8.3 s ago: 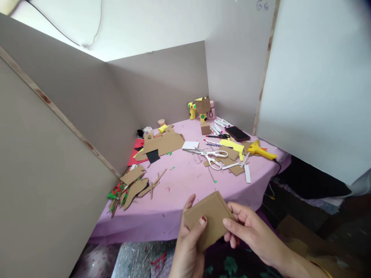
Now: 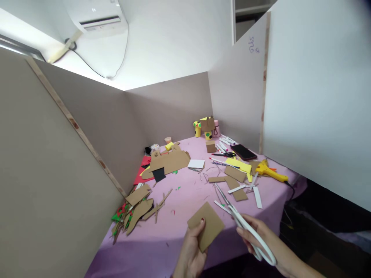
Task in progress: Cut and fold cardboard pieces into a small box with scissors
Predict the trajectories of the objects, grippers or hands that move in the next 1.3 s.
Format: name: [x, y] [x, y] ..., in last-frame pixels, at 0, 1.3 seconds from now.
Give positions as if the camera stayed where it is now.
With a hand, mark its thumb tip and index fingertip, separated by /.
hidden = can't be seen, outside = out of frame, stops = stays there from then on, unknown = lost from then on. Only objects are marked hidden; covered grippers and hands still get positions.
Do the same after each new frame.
stack of brown cardboard squares: [206, 225] [215, 237]
left hand: [207, 219]/[204, 216] [212, 225]/[210, 219]
right hand: [233, 227]/[234, 227] [225, 235]/[222, 210]

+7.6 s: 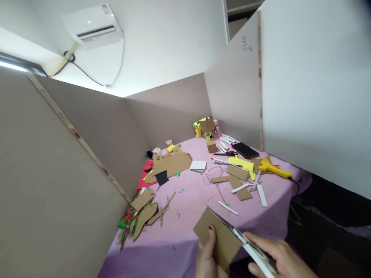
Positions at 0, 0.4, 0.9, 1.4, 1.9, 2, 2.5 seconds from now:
stack of brown cardboard squares: [218, 237] [215, 223] [214, 232] [221, 239] [221, 245] stops
white-handled scissors: [246, 245] [244, 238] [247, 230] [244, 232] [245, 235] [241, 232] [242, 242]
left hand: [215, 224]/[211, 219] [214, 214]/[215, 213] [212, 221]/[208, 217] [220, 228]/[215, 223] [217, 229]/[209, 212] [213, 227]/[205, 211] [210, 227]/[207, 214]
right hand: [249, 263]/[235, 235] [238, 247]/[229, 230] [240, 241]/[234, 222] [234, 246]/[228, 217] [237, 249]/[228, 218] [235, 247]/[229, 218] [233, 259]/[232, 221]

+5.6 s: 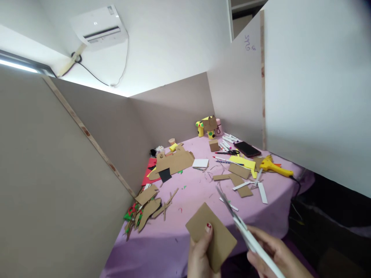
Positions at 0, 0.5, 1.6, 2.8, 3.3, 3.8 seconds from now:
stack of brown cardboard squares: [212, 236] [219, 237] [221, 275] outside outside outside
white-handled scissors: hidden [238, 230] [286, 261] outside outside outside
left hand: [212, 222]/[205, 218] [218, 223]/[222, 223] [237, 277]/[243, 271] outside outside outside

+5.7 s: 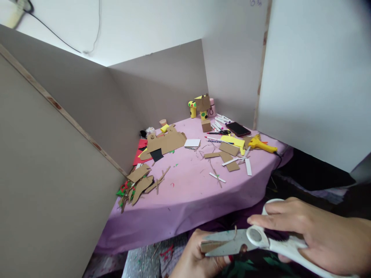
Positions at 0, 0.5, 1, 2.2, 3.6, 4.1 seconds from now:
stack of brown cardboard squares: [212, 247] [213, 248] [215, 226] [198, 204] [181, 179] [184, 181]
white-handled scissors: [268, 241] [267, 241] [248, 215] [222, 186] [212, 168] [212, 168]
left hand: [239, 261]/[224, 265] [239, 261]/[233, 272] [225, 231]/[234, 227] [199, 196]/[202, 191] [189, 181]/[190, 177] [176, 176]/[181, 177]
right hand: [280, 251]/[249, 230] [276, 247]/[247, 230] [257, 232]/[241, 220] [220, 191]/[215, 178] [186, 172]/[187, 181] [188, 173]/[187, 176]

